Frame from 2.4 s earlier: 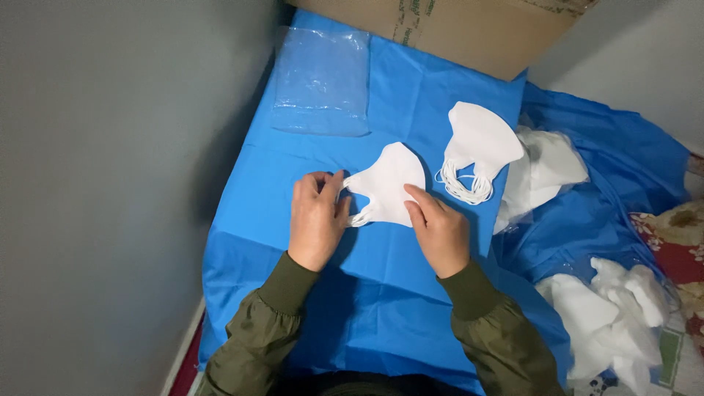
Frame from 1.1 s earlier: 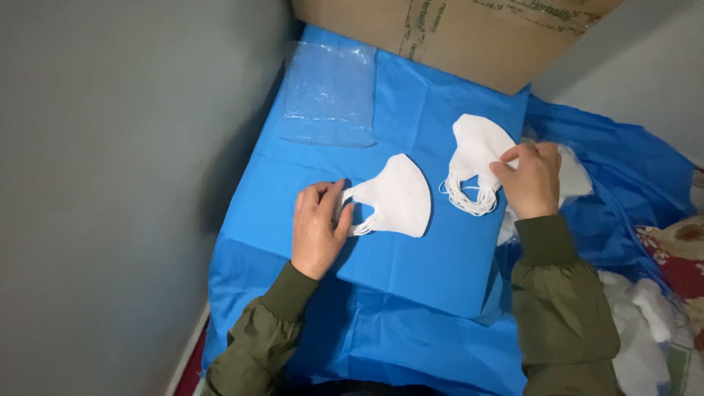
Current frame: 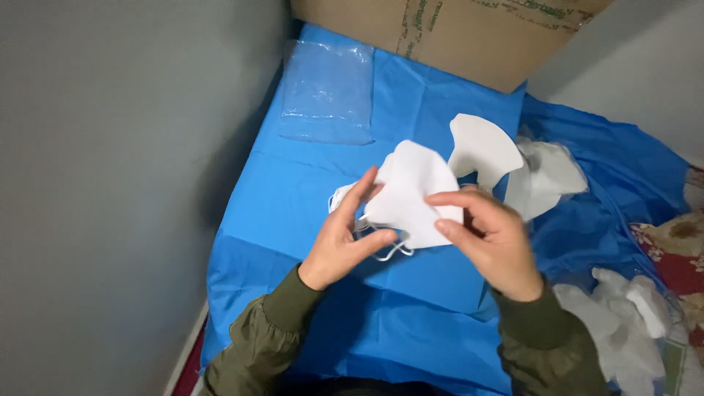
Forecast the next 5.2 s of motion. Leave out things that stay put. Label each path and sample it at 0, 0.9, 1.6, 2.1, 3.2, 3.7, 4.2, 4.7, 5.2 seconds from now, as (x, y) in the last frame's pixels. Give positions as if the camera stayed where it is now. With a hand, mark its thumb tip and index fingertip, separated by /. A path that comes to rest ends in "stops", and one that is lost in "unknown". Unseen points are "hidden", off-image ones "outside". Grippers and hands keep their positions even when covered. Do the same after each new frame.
white face mask: (414, 195) (396, 195) (396, 195) (396, 195) (396, 195) (396, 195) hidden hidden hidden
white face mask: (484, 146) (484, 146) (484, 146) (481, 147) (479, 147) (488, 158) (407, 189) (396, 195) (396, 195)
left hand: (398, 239)/(373, 169) (343, 202)/(345, 181) (351, 205)/(343, 183) (351, 202)/(341, 183) (351, 201)/(343, 185) (350, 202)/(341, 178) (345, 197)/(346, 173) (354, 211)/(345, 183) (348, 202)/(340, 181)
right hand: (439, 221)/(429, 199) (425, 205)/(418, 186) (451, 192)/(450, 176) (492, 163)/(513, 150) (505, 153)/(511, 143) (520, 165)/(520, 159) (438, 207)/(446, 176) (418, 210)/(417, 186) (448, 194)/(450, 177)

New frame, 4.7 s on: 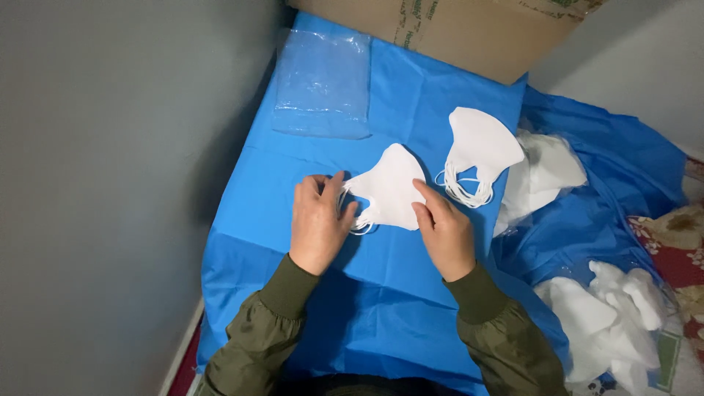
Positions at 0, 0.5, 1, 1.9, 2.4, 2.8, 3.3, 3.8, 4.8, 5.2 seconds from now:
white face mask: (483, 141) (483, 141) (480, 140) (478, 139) (479, 140) (419, 186) (393, 188) stops
left hand: (350, 204)/(341, 176) (344, 195)/(336, 173) (342, 194)/(333, 172) (341, 195)/(335, 172) (343, 194)/(336, 171) (383, 211)/(357, 153) (342, 194)/(343, 173) (339, 199)/(340, 176) (346, 195)/(338, 174) (347, 196)/(338, 175)
right hand: (416, 203)/(414, 178) (446, 186)/(448, 169) (491, 152)/(515, 132) (495, 156)/(512, 123) (509, 140)/(514, 138) (463, 197)/(460, 179) (422, 203)/(423, 178) (420, 201)/(416, 183) (495, 151)/(513, 129) (496, 152)/(512, 127)

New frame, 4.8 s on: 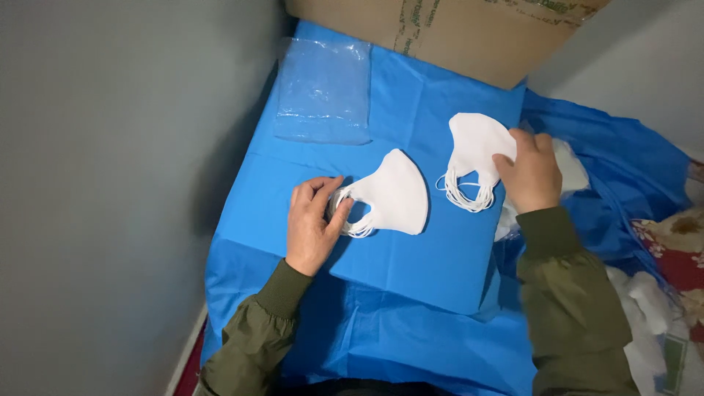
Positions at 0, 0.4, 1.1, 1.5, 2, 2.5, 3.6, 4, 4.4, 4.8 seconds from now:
white face mask: (481, 145) (479, 144) (453, 180) (399, 190) (395, 194) (395, 192) (395, 192) (395, 192) (395, 192) hidden
white face mask: hidden hidden (483, 145) (483, 145) (483, 145) (483, 145) (480, 145) (482, 145) (478, 160) (403, 185)
left hand: (349, 200)/(341, 179) (350, 201)/(341, 180) (366, 218)/(345, 168) (347, 200)/(348, 172) (344, 210)/(345, 180) (350, 204)/(344, 178) (344, 199)/(342, 179) (344, 198)/(343, 178) (355, 205)/(339, 168) (341, 200)/(340, 173)
right hand: (497, 155)/(514, 134) (498, 157)/(514, 132) (491, 187)/(497, 178) (432, 208)/(437, 181) (421, 208)/(412, 187) (487, 162)/(494, 142) (491, 155)/(507, 133) (507, 143)/(516, 141) (514, 167)/(518, 162) (434, 202)/(443, 171)

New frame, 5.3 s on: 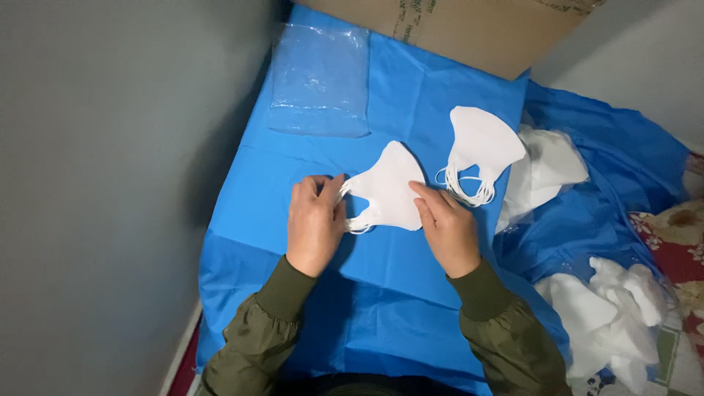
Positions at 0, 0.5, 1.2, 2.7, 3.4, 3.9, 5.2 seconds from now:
white face mask: (484, 140) (484, 140) (481, 138) (481, 143) (408, 184) (392, 187) (392, 186)
right hand: (418, 199)/(412, 180) (481, 163)/(485, 146) (494, 151)/(511, 127) (509, 139)/(512, 138) (442, 194)/(447, 166) (421, 192)/(412, 176) (494, 151)/(509, 133)

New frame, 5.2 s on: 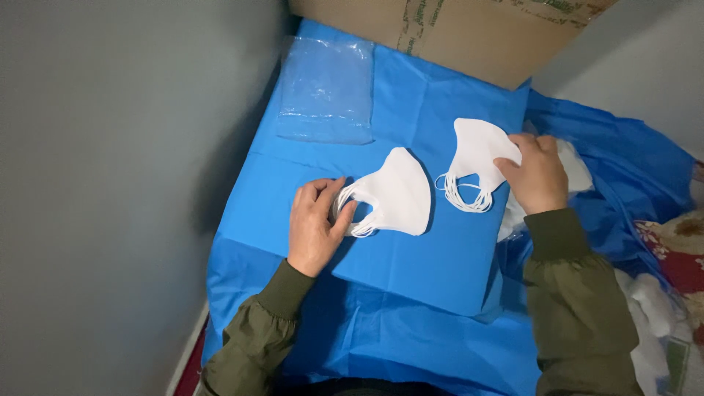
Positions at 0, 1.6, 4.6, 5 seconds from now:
white face mask: (483, 151) (399, 192) stops
left hand: (353, 203)/(343, 183) (375, 254)/(373, 228) (298, 376)/(300, 377) (363, 190)/(371, 181)
right hand: (497, 159)/(512, 142) (425, 210)/(424, 185) (495, 161)/(511, 130) (496, 157)/(507, 136)

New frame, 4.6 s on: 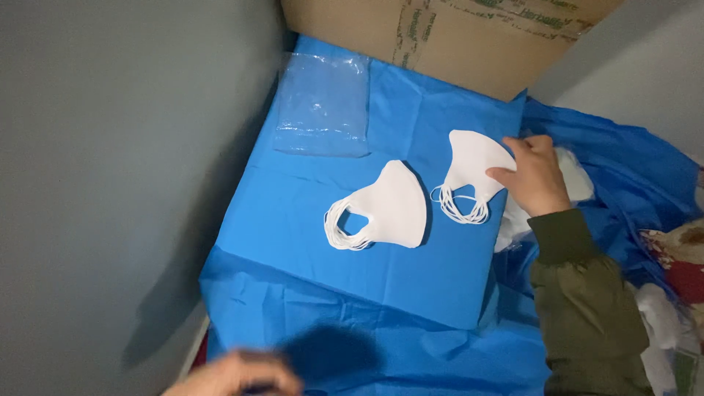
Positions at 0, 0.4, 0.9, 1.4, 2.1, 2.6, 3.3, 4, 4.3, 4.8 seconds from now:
white face mask: (477, 162) (476, 161) (477, 160) (451, 194) (399, 202) (392, 203) stops
white face mask: hidden hidden hidden (479, 157) (479, 157) (479, 157) (479, 157) (477, 159) (478, 165) (430, 196)
left hand: (290, 391)/(293, 391) (356, 204)/(364, 195) (352, 207)/(356, 196) (354, 220)/(339, 172) (337, 208)/(333, 180) (347, 217)/(339, 188) (352, 212)/(346, 189) (352, 210)/(345, 189) (354, 211)/(346, 189) (379, 243)/(349, 173)
right hand: (490, 172)/(506, 141) (490, 168)/(501, 147) (493, 172)/(506, 143) (482, 211)/(479, 192) (441, 207)/(432, 180) (424, 208)/(405, 193) (490, 168)/(502, 140) (491, 172)/(502, 151) (505, 164)/(508, 151) (478, 211)/(478, 194)

